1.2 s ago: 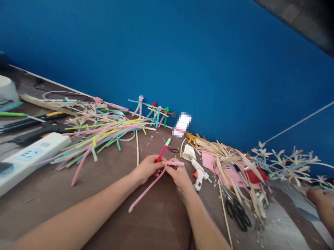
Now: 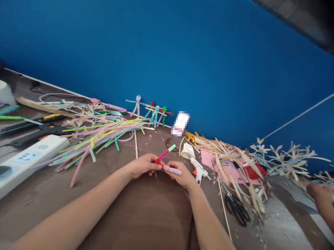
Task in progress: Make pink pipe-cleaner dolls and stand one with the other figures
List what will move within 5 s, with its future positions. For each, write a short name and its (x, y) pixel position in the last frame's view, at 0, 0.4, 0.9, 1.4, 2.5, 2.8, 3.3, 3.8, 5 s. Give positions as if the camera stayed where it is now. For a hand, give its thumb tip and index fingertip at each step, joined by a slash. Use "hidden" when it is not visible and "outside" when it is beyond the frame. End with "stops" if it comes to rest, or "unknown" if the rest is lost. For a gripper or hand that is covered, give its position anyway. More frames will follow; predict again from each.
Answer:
pink and red pipe-cleaner doll: (162, 163) (162, 160) (161, 168) (163, 171) (162, 168) (164, 168) (160, 159) (159, 154) (158, 155)
left hand: (164, 168)/(166, 168) (164, 166)/(164, 163) (162, 174)/(163, 174) (161, 175)/(159, 179) (163, 174)/(162, 177) (162, 172)/(158, 176) (158, 164)/(158, 166) (161, 158)/(159, 161) (161, 158)/(158, 161)
right hand: (164, 169)/(167, 174) (164, 168)/(163, 169) (165, 173)/(168, 179) (165, 172)/(166, 176) (165, 171)/(167, 173) (166, 168)/(164, 171) (169, 163)/(164, 162) (167, 165)/(161, 161) (166, 166)/(161, 160)

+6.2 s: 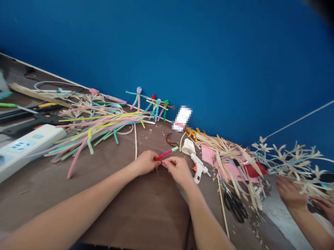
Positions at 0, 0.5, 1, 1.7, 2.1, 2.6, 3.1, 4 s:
pink and red pipe-cleaner doll: (161, 158) (162, 151) (164, 151) (166, 167) (164, 159) (159, 149) (160, 148) (163, 154)
left hand: (161, 163)/(159, 168) (164, 155)/(164, 156) (164, 157)/(165, 157) (162, 169)/(162, 171) (162, 165)/(162, 168) (162, 154)/(159, 157) (162, 153)/(162, 153) (164, 162)/(161, 164)
right hand: (164, 162)/(162, 165) (165, 160)/(161, 161) (166, 159)/(164, 161) (165, 166)/(165, 167) (168, 162)/(166, 164) (166, 161)/(160, 155) (165, 159)/(160, 156) (164, 161)/(162, 164)

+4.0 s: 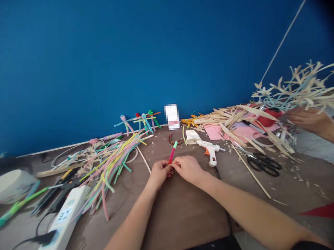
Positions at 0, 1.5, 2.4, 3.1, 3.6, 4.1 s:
left hand: (175, 165)/(174, 167) (176, 167)/(174, 168) (169, 162)/(170, 162) (168, 161)/(168, 159) (175, 169)/(175, 167) (176, 169)/(175, 169)

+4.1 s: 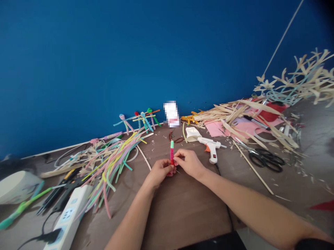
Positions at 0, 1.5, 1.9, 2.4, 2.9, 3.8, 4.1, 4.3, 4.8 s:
pink and red pipe-cleaner doll: (172, 159) (167, 156) (172, 162) (175, 162) (173, 158) (166, 156) (166, 151) (167, 151) (168, 155)
left hand: (177, 167)/(176, 167) (170, 161)/(169, 158) (173, 168)/(174, 162) (175, 167)/(174, 165) (175, 163)/(175, 164) (169, 158)/(169, 158) (167, 156)/(167, 153) (167, 157)/(169, 154) (169, 159)/(170, 158)
right hand: (176, 158)/(174, 160) (173, 160)/(173, 160) (173, 164)/(174, 162) (175, 157)/(175, 160) (175, 163)/(176, 161) (178, 155)/(174, 153) (171, 157)/(171, 157) (171, 157)/(171, 155) (172, 160)/(171, 158)

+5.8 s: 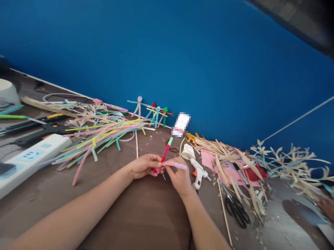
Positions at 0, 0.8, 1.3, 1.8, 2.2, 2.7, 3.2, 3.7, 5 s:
right hand: (167, 165)/(164, 165) (169, 161)/(168, 161) (169, 161)/(168, 160) (168, 162)/(167, 161) (168, 162)/(168, 162) (168, 163)/(167, 164) (166, 166)/(165, 168) (167, 164)/(168, 160) (180, 168)/(176, 164)

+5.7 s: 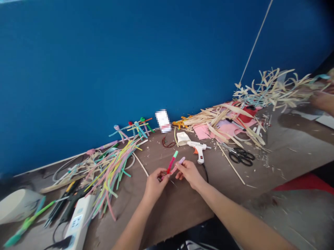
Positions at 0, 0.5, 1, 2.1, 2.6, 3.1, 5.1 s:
pink and red pipe-cleaner doll: (170, 169) (163, 170) (167, 170) (160, 175) (163, 175) (166, 176) (160, 181)
left hand: (169, 175)/(169, 171) (161, 171)/(156, 165) (164, 174)/(166, 167) (161, 170)/(162, 173) (161, 168)/(163, 169) (163, 171)/(171, 174) (156, 174)/(161, 177)
right hand: (176, 163)/(175, 167) (180, 169)/(183, 153) (168, 175)/(168, 178) (167, 194)/(170, 203) (169, 193)/(171, 196) (177, 178)/(177, 181) (166, 189)/(162, 186)

